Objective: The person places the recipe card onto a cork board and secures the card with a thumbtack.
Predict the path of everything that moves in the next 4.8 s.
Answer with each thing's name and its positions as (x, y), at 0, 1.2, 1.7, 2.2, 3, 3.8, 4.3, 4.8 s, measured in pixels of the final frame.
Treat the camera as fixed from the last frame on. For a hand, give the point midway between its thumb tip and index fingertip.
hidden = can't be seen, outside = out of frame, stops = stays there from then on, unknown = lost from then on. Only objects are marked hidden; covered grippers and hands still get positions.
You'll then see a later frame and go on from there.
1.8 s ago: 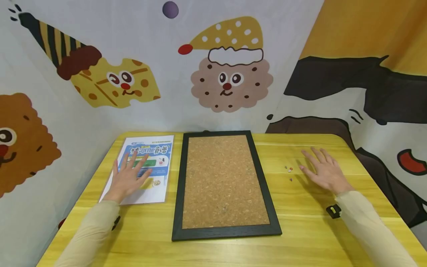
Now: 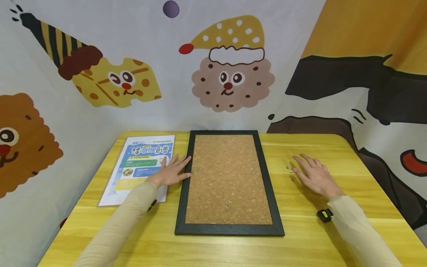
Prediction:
colorful recipe card: (141, 168) (141, 168) (141, 168) (141, 167) (142, 166) (142, 167) (145, 162) (147, 161)
left hand: (191, 166) (141, 167) (118, 174) (118, 172) (117, 174) (118, 169) (119, 159) (119, 155)
right hand: (295, 164) (281, 164) (284, 164) (288, 168) (289, 168) (286, 166) (281, 164) (272, 161)

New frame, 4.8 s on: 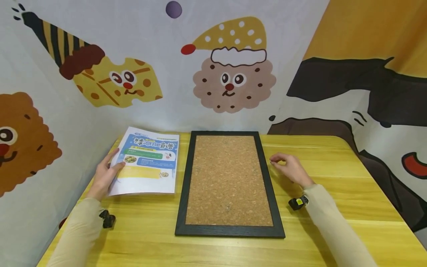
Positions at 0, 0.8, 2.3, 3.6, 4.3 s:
colorful recipe card: (147, 161) (160, 158) (200, 173) (207, 174) (221, 172)
left hand: (119, 155) (130, 150) (177, 166) (184, 174) (199, 167)
right hand: (273, 162) (262, 150) (252, 136) (252, 142) (254, 136)

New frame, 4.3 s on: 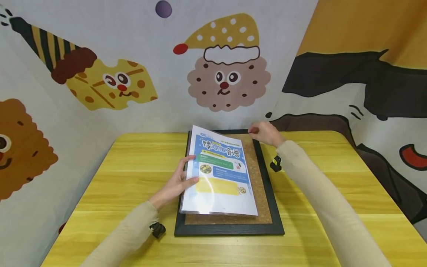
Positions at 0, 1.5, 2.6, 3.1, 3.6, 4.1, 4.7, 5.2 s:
right hand: (251, 134) (247, 143) (244, 146) (237, 147) (227, 144) (217, 141) (205, 141) (202, 139)

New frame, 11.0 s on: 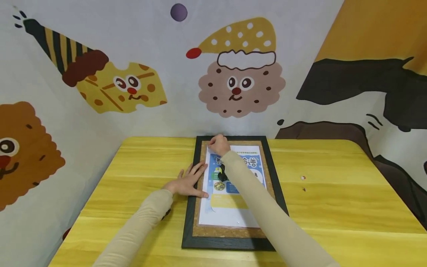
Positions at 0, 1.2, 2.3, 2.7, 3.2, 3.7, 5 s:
right hand: (209, 146) (210, 147) (225, 155) (234, 159) (245, 165) (256, 170) (302, 173)

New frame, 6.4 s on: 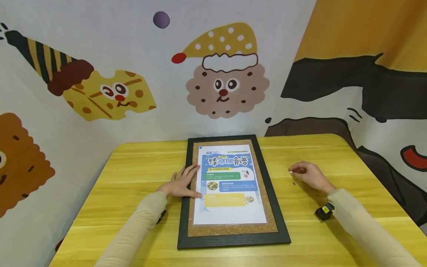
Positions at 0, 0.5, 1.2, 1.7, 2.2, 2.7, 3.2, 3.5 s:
pink thumbtack: (291, 172) (289, 172) (284, 166) (277, 163) (268, 157) (260, 150) (253, 146) (250, 144)
right hand: (293, 173) (289, 173) (285, 167) (278, 164) (269, 159) (261, 153) (254, 148) (251, 145)

